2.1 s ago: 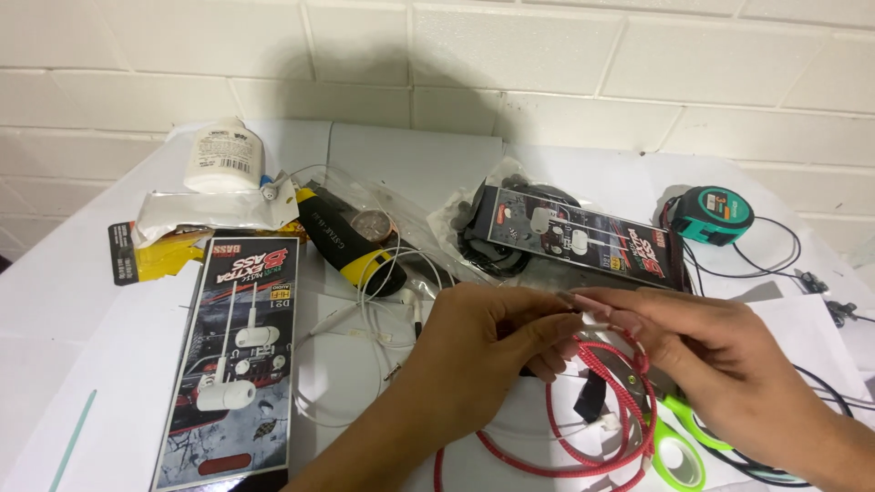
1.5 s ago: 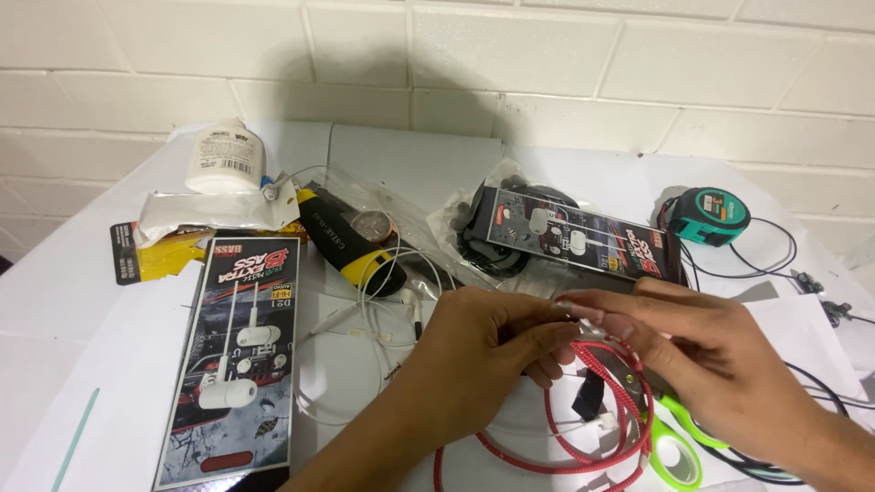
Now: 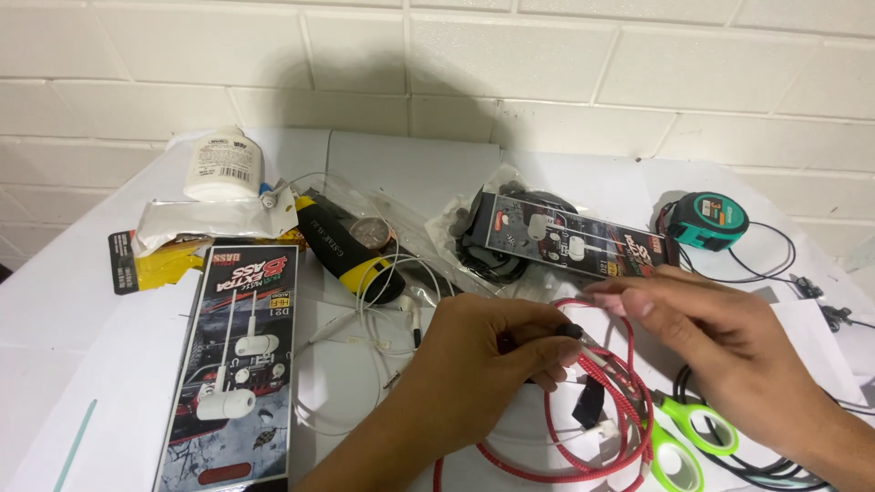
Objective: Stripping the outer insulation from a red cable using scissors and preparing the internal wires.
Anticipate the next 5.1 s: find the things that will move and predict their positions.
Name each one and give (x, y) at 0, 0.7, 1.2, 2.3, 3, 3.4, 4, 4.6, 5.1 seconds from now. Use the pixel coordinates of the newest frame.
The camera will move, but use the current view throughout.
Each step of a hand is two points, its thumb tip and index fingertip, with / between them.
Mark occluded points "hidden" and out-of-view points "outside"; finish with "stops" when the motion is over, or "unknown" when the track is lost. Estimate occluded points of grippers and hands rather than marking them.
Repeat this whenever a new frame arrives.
small pink cutter knife: (618, 301) (620, 295) (654, 317) (605, 302) (591, 321) (595, 307) (591, 316) (587, 304) (593, 298)
left hand: (577, 348)/(582, 338) (589, 341)/(589, 348) (590, 338)/(603, 311) (569, 329)/(569, 307) (561, 319)/(571, 294) (558, 316)/(571, 301) (562, 340)/(581, 307) (553, 330)/(573, 286) (540, 320)/(574, 290)
right hand: (636, 306)/(594, 296) (642, 303)/(602, 291) (622, 335)/(661, 360) (618, 331)/(584, 293) (615, 340)/(577, 298) (607, 329)/(569, 300) (607, 336)/(574, 298) (606, 337)/(578, 299) (615, 319)/(585, 284)

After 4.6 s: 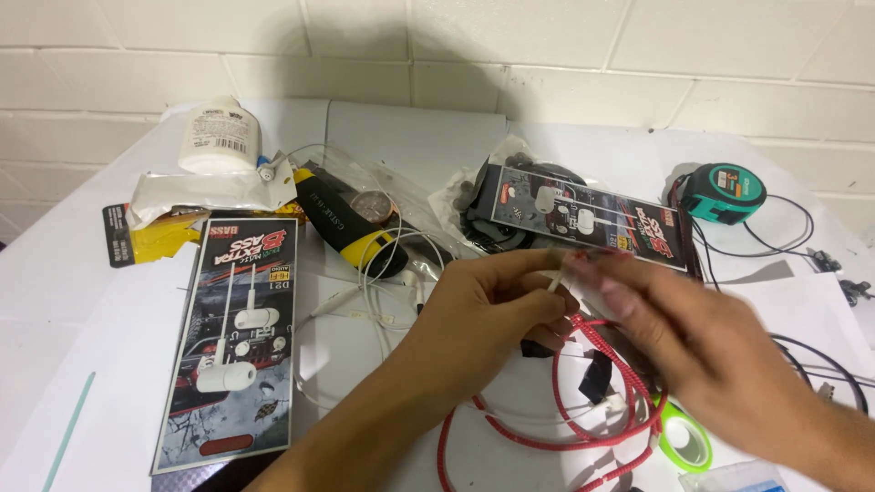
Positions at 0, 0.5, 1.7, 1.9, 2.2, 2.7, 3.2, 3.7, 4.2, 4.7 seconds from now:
small pink cutter knife: (599, 277) (605, 272) (614, 259) (621, 249) (623, 254) (620, 259) (605, 281) (619, 266) (609, 276) (613, 277)
left hand: (563, 304)/(584, 260) (550, 294)/(586, 264) (553, 297)/(591, 242) (553, 297)/(593, 240) (552, 302)/(601, 247) (564, 282)/(600, 265) (572, 283)/(600, 271) (581, 286)/(615, 269) (577, 275)/(606, 274) (599, 305)/(626, 288)
right hand: (618, 311)/(589, 273) (627, 293)/(597, 257) (636, 279)/(603, 243) (644, 272)/(608, 238) (647, 276)/(609, 237) (645, 283)/(610, 246) (634, 302)/(608, 261) (635, 294)/(626, 264) (638, 307)/(629, 272) (639, 308)/(629, 274)

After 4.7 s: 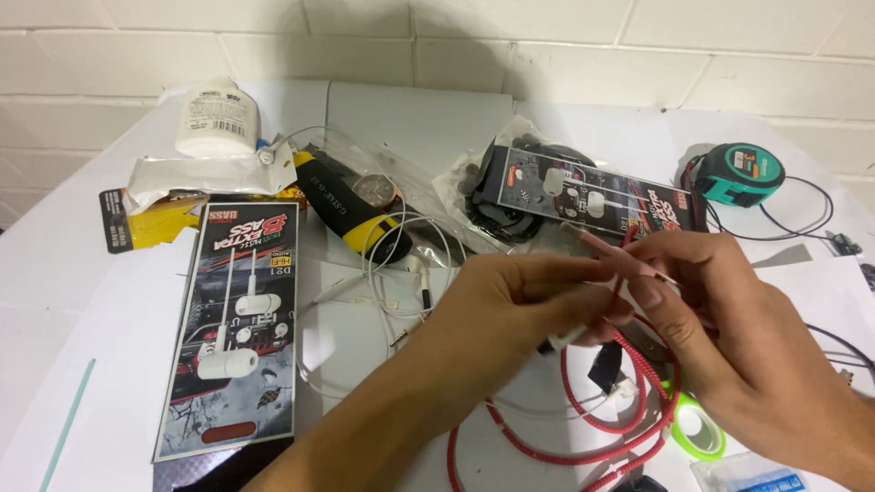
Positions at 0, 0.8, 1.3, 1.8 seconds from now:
left hand: (612, 289)/(639, 272) (571, 257)/(590, 248) (569, 256)/(589, 247) (575, 258)/(594, 242)

